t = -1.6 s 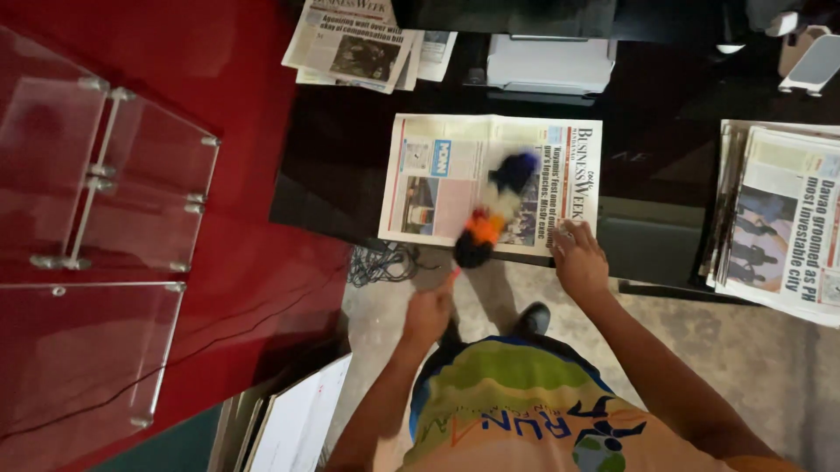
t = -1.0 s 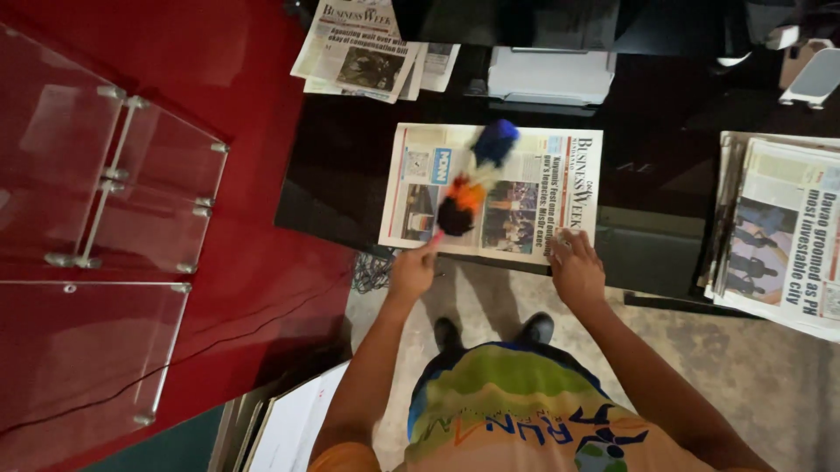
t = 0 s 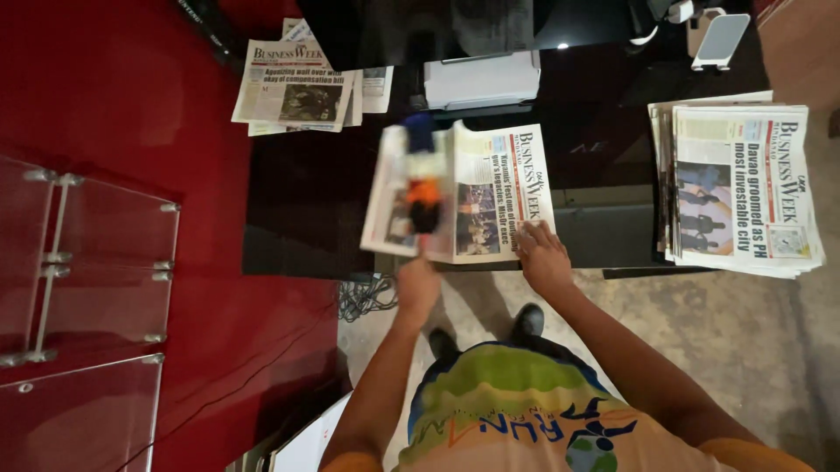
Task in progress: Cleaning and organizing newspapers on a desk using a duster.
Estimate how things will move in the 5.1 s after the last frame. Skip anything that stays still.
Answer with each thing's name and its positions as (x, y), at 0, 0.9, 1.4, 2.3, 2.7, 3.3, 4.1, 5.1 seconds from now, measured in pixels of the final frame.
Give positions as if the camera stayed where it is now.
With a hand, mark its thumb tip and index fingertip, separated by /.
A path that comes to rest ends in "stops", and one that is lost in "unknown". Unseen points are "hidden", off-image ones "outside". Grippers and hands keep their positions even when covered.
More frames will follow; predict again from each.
multicolored duster with red handle: (423, 194) (407, 199) (424, 228) (607, 245) (558, 257) (637, 177) (633, 186) (633, 186)
BusinessWeek newspaper with blue and pink front-page ad: (458, 193) (458, 193) (458, 193) (458, 193) (458, 193) (468, 220) (502, 238) (455, 222)
left hand: (427, 264)/(428, 248) (422, 289)/(422, 279) (428, 284)/(426, 254) (429, 284)/(427, 255) (429, 282)/(428, 254) (438, 289)/(448, 276) (478, 244)/(474, 247) (320, 259)/(321, 262)
right hand: (522, 250)/(518, 234) (495, 261)/(497, 245) (478, 268)/(472, 253) (607, 301)/(609, 302) (575, 314)/(578, 311) (633, 235)/(640, 217) (583, 217)/(584, 208) (588, 225)/(598, 205)

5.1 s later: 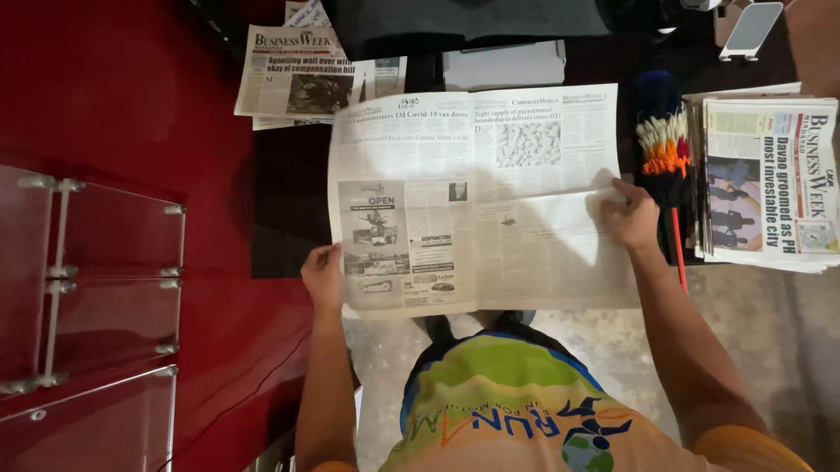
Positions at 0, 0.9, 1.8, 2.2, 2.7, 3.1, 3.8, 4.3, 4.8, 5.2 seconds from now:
multicolored duster with red handle: (665, 159) (665, 159) (665, 159) (665, 159) (665, 159) (665, 159) (584, 166) (445, 196) (391, 184) (335, 206)
left hand: (336, 246)/(336, 248) (480, 230)/(464, 190) (486, 156)/(466, 116) (489, 161)/(467, 125) (506, 255)/(482, 214) (502, 260)/(482, 219) (523, 266)/(518, 238) (430, 277)/(426, 250) (392, 267)/(388, 244) (360, 278)/(361, 275)
right hand: (608, 201)/(618, 181) (510, 224)/(518, 188) (509, 224)/(516, 187) (509, 221)/(517, 184) (509, 222)/(517, 184) (603, 204)/(619, 179) (545, 223)/(549, 215) (502, 209)/(500, 178) stops

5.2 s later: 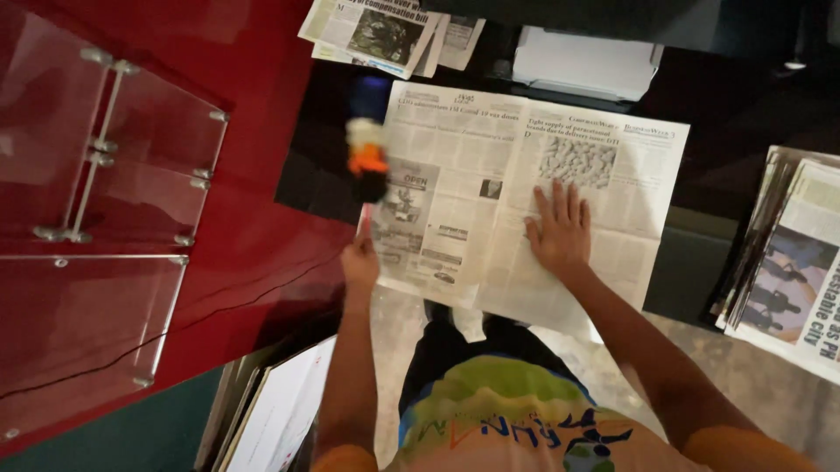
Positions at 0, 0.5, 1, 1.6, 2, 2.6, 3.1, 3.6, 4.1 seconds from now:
multicolored duster with red handle: (367, 161) (370, 184) (388, 237) (371, 270) (439, 256) (443, 199) (485, 169) (505, 189) (417, 142)
left hand: (368, 238)/(370, 235) (367, 258)/(369, 248) (376, 308)/(381, 302) (372, 333)/(373, 322) (370, 319)/(370, 302) (411, 266)/(415, 239) (430, 234)/(434, 225) (452, 253)/(458, 236) (395, 231)/(403, 215)

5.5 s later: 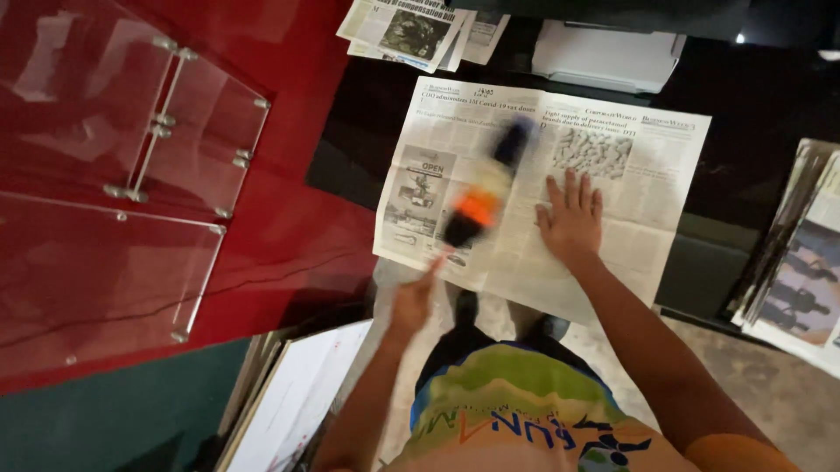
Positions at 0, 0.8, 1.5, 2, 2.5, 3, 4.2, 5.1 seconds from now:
multicolored duster with red handle: (476, 207) (474, 149) (556, 197) (545, 224) (615, 252) (618, 280) (566, 361) (535, 280)
left hand: (422, 271)/(426, 253) (436, 248)/(441, 225) (486, 239)/(497, 208) (496, 233)/(507, 203) (498, 228)/(513, 198) (499, 238)/(515, 209) (504, 230)/(522, 202) (502, 232)/(516, 202)
right hand: (539, 208)/(552, 176) (477, 236)/(481, 217) (572, 270)/(573, 241) (556, 303)/(562, 280) (581, 336)/(582, 335) (574, 357)/(573, 358) (526, 402)/(537, 386) (536, 358)/(545, 338)

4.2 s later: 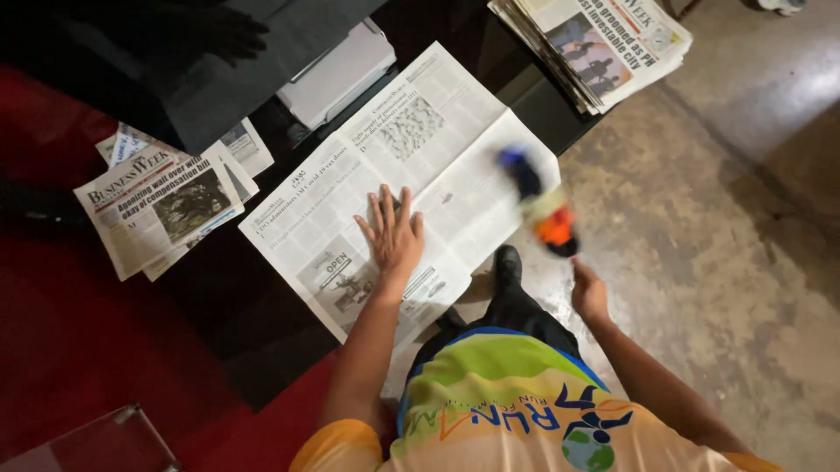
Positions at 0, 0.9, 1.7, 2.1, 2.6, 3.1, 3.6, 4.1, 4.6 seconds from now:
multicolored duster with red handle: (554, 227) (467, 220) (489, 111) (431, 135) (460, 177) (544, 154) (558, 81) (514, 32) (499, 22)
left hand: (420, 216)/(405, 188) (421, 218)/(400, 193) (418, 216)/(380, 188) (417, 216)/(380, 189) (419, 215)/(381, 188) (417, 219)/(379, 190) (550, 229)/(556, 209) (534, 207)/(542, 180) (545, 196)/(548, 176)
right hand: (574, 278)/(565, 262) (543, 248)/(528, 232) (528, 161)/(520, 143) (492, 165)/(487, 160) (529, 206)/(524, 203) (585, 215)/(579, 207) (572, 161)/(568, 152) (526, 127)/(519, 92) (511, 100)/(505, 76)

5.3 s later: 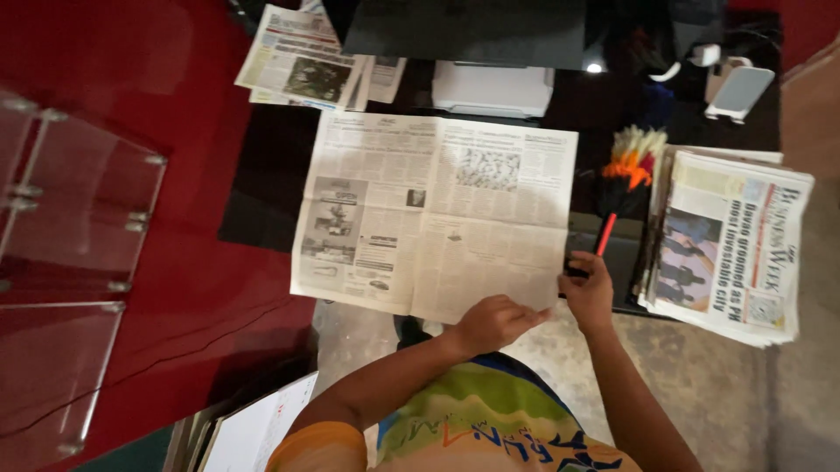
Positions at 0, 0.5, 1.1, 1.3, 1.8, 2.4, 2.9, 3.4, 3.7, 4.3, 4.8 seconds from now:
multicolored duster with red handle: (627, 173) (627, 173) (627, 173) (627, 173) (627, 173) (596, 192) (426, 192) (322, 201) (343, 218) (364, 194) (383, 196)
BusinessWeek newspaper with blue and pink front-page ad: (430, 212) (425, 213) (451, 220) (449, 228) (455, 229) (462, 232) (444, 227) stops
left hand: (528, 327)/(551, 312) (512, 272)/(507, 266) (313, 256)/(302, 238) (291, 293)/(283, 280) (314, 289)/(307, 282) (327, 285)/(310, 272) (372, 283)/(371, 254) (353, 262)/(359, 247) (360, 261)/(366, 259) (372, 240)/(376, 239) (390, 244)/(396, 238)
right hand: (560, 277)/(574, 255) (563, 259)/(564, 253) (584, 271)/(603, 247) (583, 278)/(605, 252) (585, 282)/(592, 259) (602, 255)/(615, 250) (464, 279)/(460, 261) (444, 234)/(445, 211) (447, 235)/(452, 208) (452, 233)/(459, 205) (454, 231)/(461, 204)

